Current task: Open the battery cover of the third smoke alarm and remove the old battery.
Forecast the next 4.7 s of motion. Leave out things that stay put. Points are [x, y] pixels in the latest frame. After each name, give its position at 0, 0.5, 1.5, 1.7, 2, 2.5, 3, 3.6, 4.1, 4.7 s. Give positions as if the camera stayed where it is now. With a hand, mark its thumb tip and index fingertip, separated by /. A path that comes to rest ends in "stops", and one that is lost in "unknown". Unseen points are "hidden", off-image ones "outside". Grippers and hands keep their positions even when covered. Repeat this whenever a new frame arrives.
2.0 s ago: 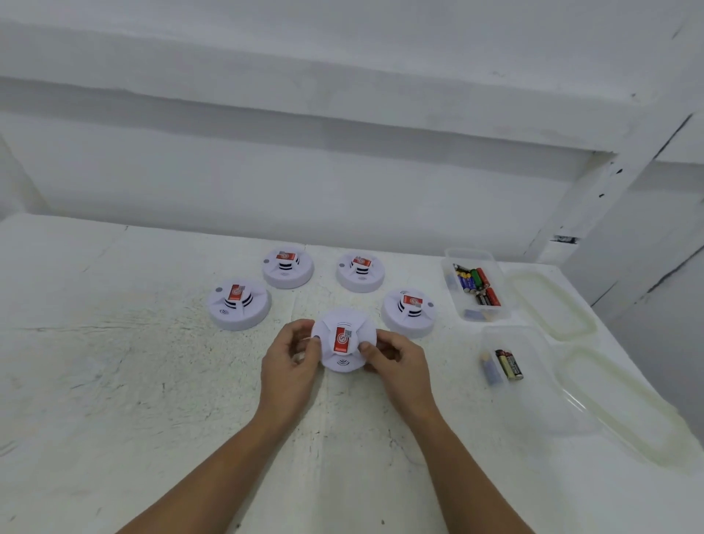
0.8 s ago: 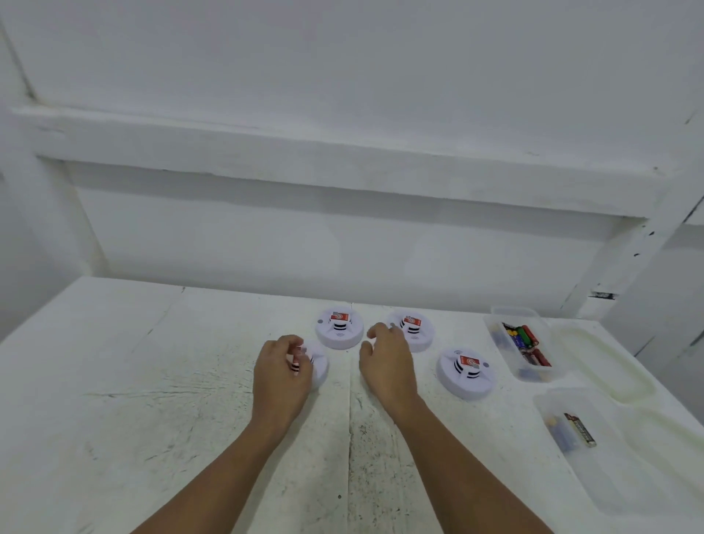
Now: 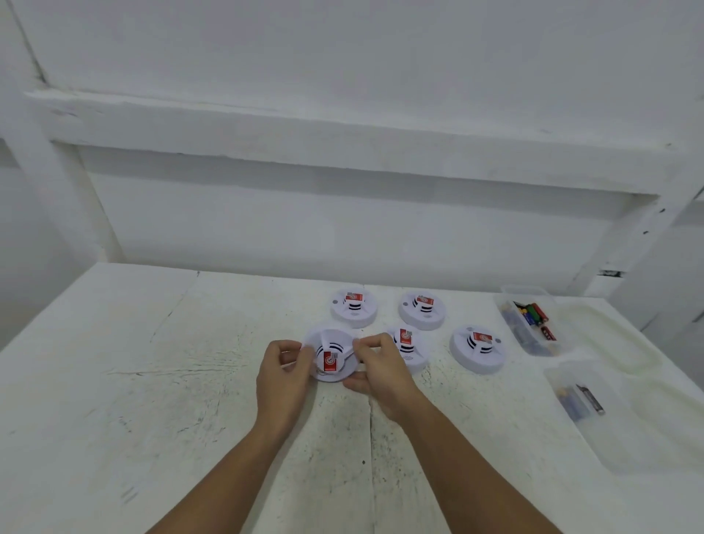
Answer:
white round smoke alarm: [331, 353] [422, 409] [449, 440] [447, 440] [447, 441] [451, 441] [455, 442] [455, 445] [457, 445] [461, 439]
white plastic cover plate: hidden hidden [483, 439] [482, 438] [480, 436] [486, 437] [483, 437] [480, 432] [486, 431] [519, 401]
left hand: [309, 345]/[303, 344] [406, 417]/[400, 393] [483, 504]/[452, 398] [484, 499]/[458, 404] [479, 496]/[453, 402] [478, 490]/[460, 402] [493, 492]/[457, 395] [485, 493]/[463, 410] [484, 495]/[461, 416] [494, 500]/[459, 396]
right hand: [352, 341]/[355, 346] [448, 404]/[452, 409] [470, 456]/[456, 428] [470, 449]/[452, 424] [470, 448]/[450, 425] [476, 451]/[450, 417] [484, 446]/[441, 413] [481, 446]/[433, 416] [473, 454]/[447, 418] [505, 406]/[506, 382]

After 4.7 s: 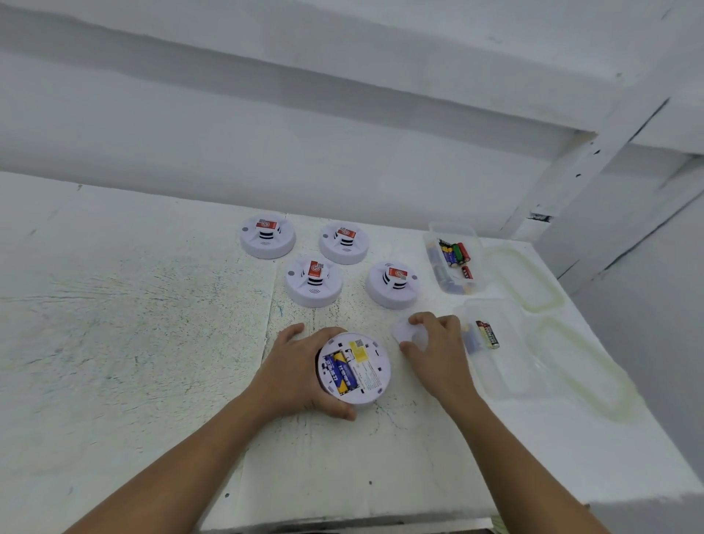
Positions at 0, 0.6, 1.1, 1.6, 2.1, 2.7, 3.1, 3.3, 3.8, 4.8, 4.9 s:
white plastic cover plate: [411, 334] [418, 338] [425, 343] stops
blue and yellow battery: [347, 371] [347, 371] [340, 371] [345, 367] [401, 323] hidden hidden hidden hidden [497, 334] [497, 334]
left hand: [362, 425]/[355, 328] [366, 420]/[357, 334] [364, 417]/[356, 342] [363, 419]/[358, 344] [367, 423]/[354, 330] [367, 417]/[352, 327] [368, 420]/[355, 326] [369, 420]/[356, 328] stops
right hand: [404, 338]/[410, 315] [365, 341]/[358, 342] [341, 347]/[337, 348] [342, 356]/[346, 349] [401, 319]/[400, 307] [518, 326]/[513, 329] [511, 329]/[502, 335] [512, 328]/[499, 325] [437, 321]/[427, 317] [351, 377]/[353, 380] [355, 384]/[350, 378]

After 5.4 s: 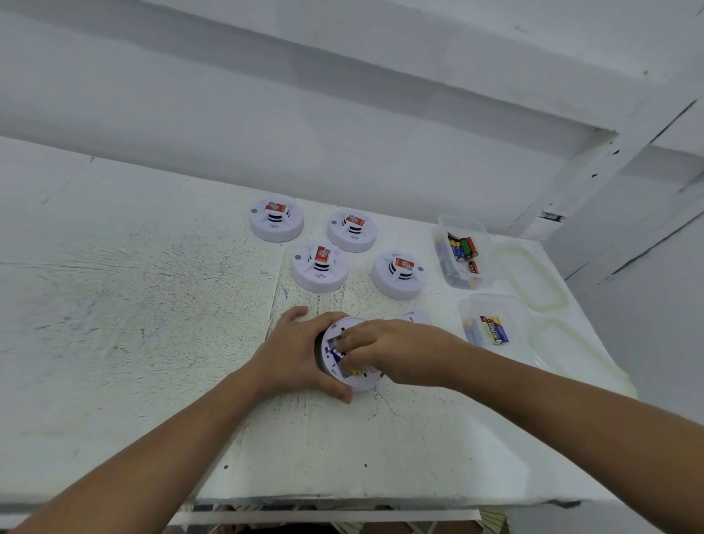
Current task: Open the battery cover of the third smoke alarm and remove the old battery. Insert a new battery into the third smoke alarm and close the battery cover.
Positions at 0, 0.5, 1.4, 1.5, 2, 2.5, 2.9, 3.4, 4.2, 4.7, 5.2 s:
white round smoke alarm: [352, 355] [352, 354] [361, 351] [362, 350] [362, 350] [362, 349] [362, 345] [362, 340] [355, 342] stops
blue and yellow battery: [344, 362] [354, 363] [499, 355] [499, 353] [501, 341] [503, 330] stops
black battery: hidden hidden hidden hidden hidden hidden hidden hidden [422, 260] [351, 340] [345, 354]
right hand: [375, 358]/[343, 363] [382, 368]/[354, 367] [504, 365]/[502, 353] [505, 368]/[495, 360] [500, 361]/[490, 357] [507, 276]/[507, 281] [472, 259]/[464, 260] [467, 260]/[451, 264] [427, 255]/[430, 252] [356, 343]/[361, 335] [356, 361]/[344, 349]

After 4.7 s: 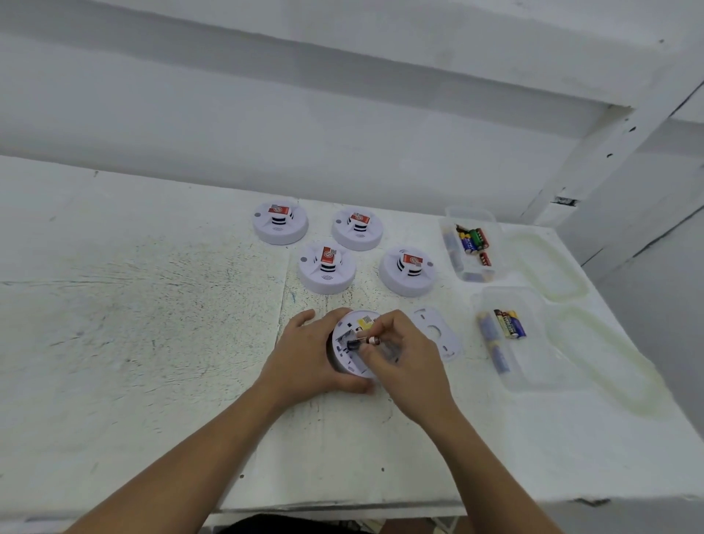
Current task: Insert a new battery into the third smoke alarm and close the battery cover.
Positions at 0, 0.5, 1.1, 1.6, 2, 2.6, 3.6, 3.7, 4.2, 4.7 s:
black battery: [361, 342] [355, 357] stops
black battery: hidden hidden hidden hidden hidden hidden hidden [484, 233] [385, 295] [362, 344]
left hand: [383, 383]/[370, 320] [378, 386]/[367, 319] [367, 388]/[360, 310] [364, 385]/[358, 307] [370, 388]/[362, 313] [372, 388]/[365, 309] stops
right hand: [366, 345]/[370, 338] [367, 363]/[354, 352] [365, 363]/[353, 351] [371, 367]/[355, 365] [376, 329]/[359, 330] [475, 250]/[459, 252] [476, 251]/[471, 238] [481, 236]/[482, 224] [381, 297]/[381, 280] [357, 339]/[348, 324]

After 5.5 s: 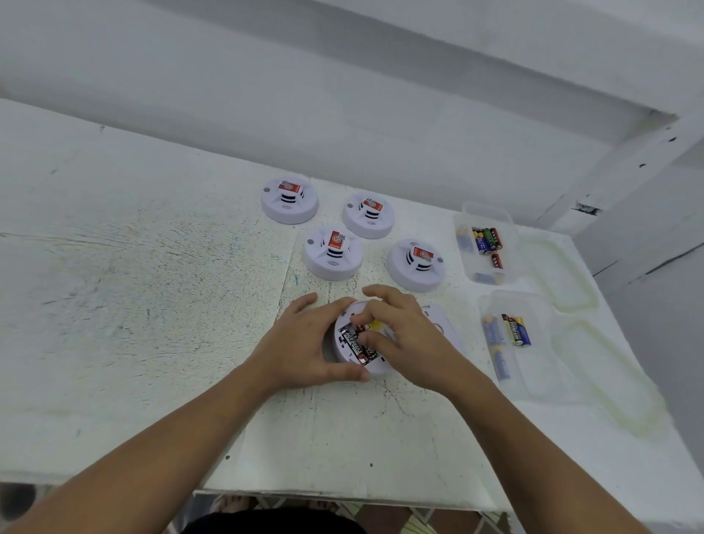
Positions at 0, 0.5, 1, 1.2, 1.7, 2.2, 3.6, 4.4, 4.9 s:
white plastic cover plate: [442, 326] [442, 326] [442, 326] [442, 326] [442, 326] [442, 326] [375, 332] stops
left hand: [377, 374]/[365, 304] [375, 377]/[363, 297] [375, 373]/[365, 303] [376, 376]/[368, 305] [378, 378]/[370, 308] [377, 382]/[363, 299] [367, 381]/[359, 297] stops
right hand: [358, 332]/[351, 326] [352, 331]/[363, 299] [344, 327]/[361, 300] [345, 325]/[361, 300] [351, 321]/[365, 299] [359, 313]/[372, 291] [383, 347]/[378, 335] [390, 347]/[376, 341] [374, 353]/[352, 310]

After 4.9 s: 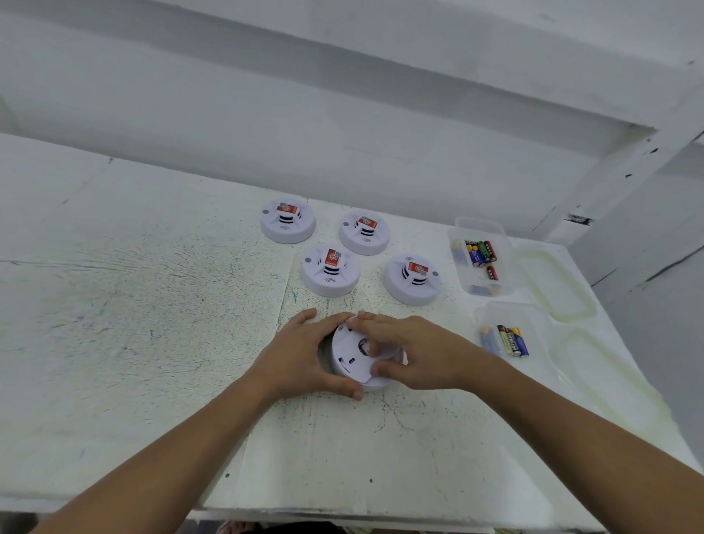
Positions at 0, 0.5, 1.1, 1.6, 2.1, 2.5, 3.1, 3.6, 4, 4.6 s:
white round smoke alarm: [364, 353] [365, 354] [364, 352] [363, 351] [364, 353] [366, 354] [360, 311] [352, 323] stops
left hand: [362, 399]/[353, 307] [363, 398]/[358, 309] [367, 398]/[358, 311] [369, 398]/[361, 317] [369, 398]/[361, 312] [367, 395]/[361, 317] [333, 321]/[336, 293] [326, 318]/[325, 316] [320, 320]/[319, 320] [327, 322]/[320, 321]
right hand: [371, 367]/[349, 325] [374, 365]/[345, 343] [365, 371]/[345, 345] [360, 370]/[342, 342] [367, 369]/[349, 337] [370, 389]/[364, 341] [387, 310]/[377, 288] [377, 319]/[367, 301] stops

